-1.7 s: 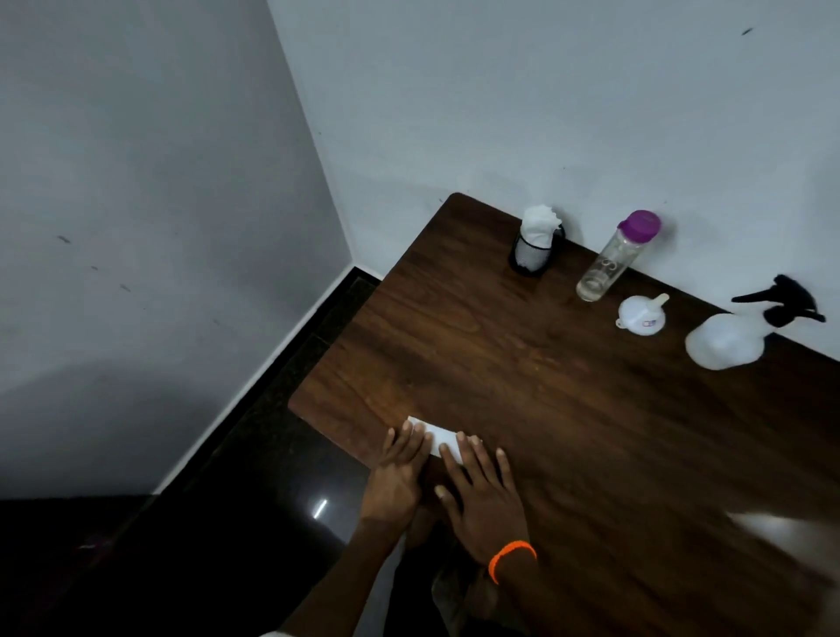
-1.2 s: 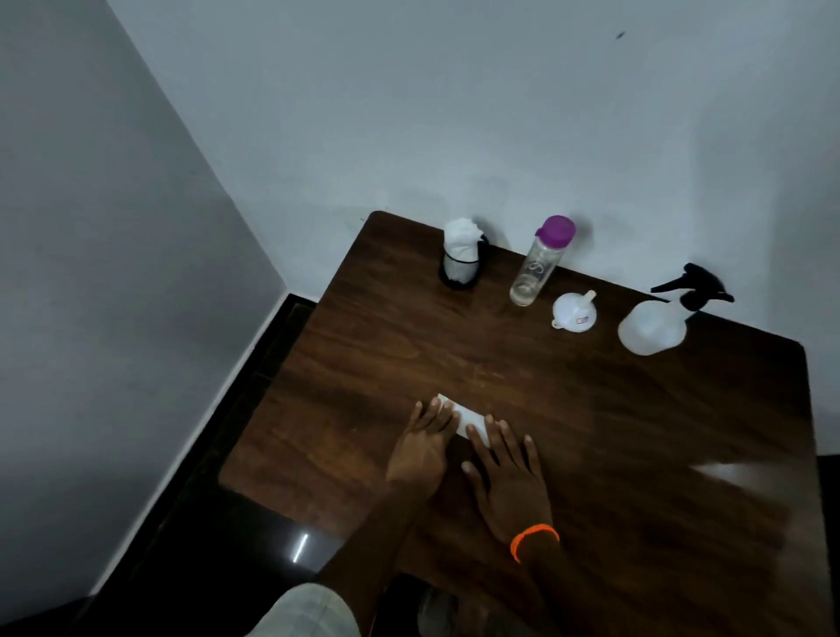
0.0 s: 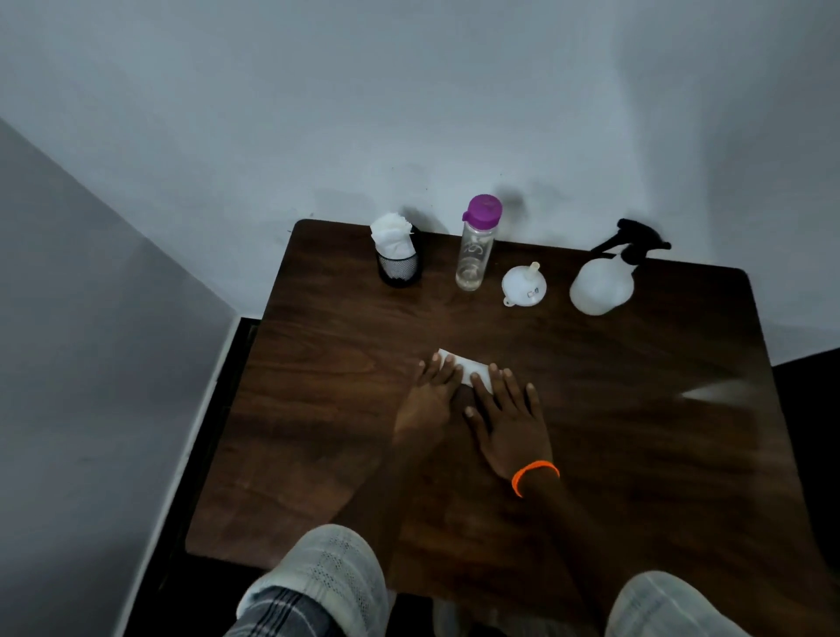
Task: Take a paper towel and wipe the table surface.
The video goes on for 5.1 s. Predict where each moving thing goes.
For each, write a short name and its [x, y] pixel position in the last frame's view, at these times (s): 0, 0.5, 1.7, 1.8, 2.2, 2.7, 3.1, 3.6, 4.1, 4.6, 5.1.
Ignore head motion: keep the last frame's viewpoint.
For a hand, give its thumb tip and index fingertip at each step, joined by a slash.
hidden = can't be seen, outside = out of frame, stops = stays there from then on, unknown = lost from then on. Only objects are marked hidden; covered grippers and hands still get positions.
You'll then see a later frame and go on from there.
white paper towel: [467, 370] [488, 489] [541, 340] [549, 334] [592, 356] [617, 466] [648, 547] [671, 451] [660, 354] [663, 339] [673, 344]
left hand: [449, 394]/[456, 366] [470, 543]/[475, 509] [527, 364]/[534, 329] [533, 357]/[542, 323] [570, 378]/[583, 347] [586, 498]/[592, 474] [623, 608]/[608, 561] [665, 488]/[654, 444] [659, 374]/[648, 335] [653, 364]/[653, 320] [652, 357]/[660, 333]
right hand: [474, 410]/[479, 376] [506, 540]/[501, 494] [551, 373]/[554, 342] [559, 368]/[562, 338] [601, 391]/[606, 362] [625, 515]/[633, 475] [667, 606]/[670, 559] [683, 495]/[685, 463] [684, 386]/[679, 363] [668, 374]/[665, 357] [690, 380]/[688, 353]

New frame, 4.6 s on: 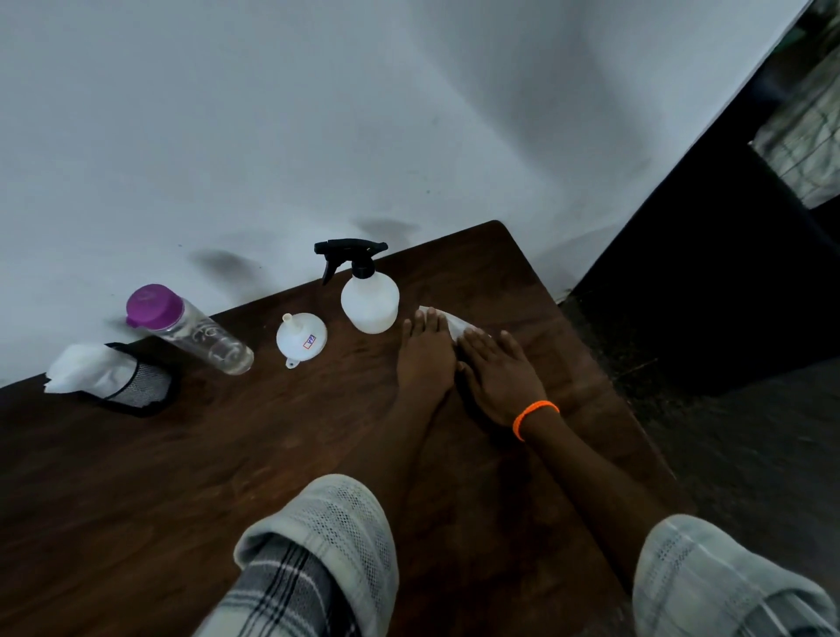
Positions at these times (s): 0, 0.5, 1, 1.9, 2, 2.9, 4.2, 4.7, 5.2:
white paper towel: [451, 326] [462, 326] [544, 417] [346, 592] [298, 594] outside [448, 556] [717, 598] [805, 551]
left hand: [457, 353]/[438, 310] [452, 348]/[451, 319] [524, 445]/[526, 410] outside/[324, 591] outside/[278, 605] outside [442, 568]/[432, 544] [705, 603]/[727, 607] [782, 542]/[766, 534]
right hand: [464, 363]/[463, 341] [487, 356]/[480, 326] [559, 462]/[560, 426] outside/[360, 618] outside/[318, 617] outside/[220, 624] [456, 573]/[455, 544] [713, 610]/[717, 583] [806, 571]/[807, 546]

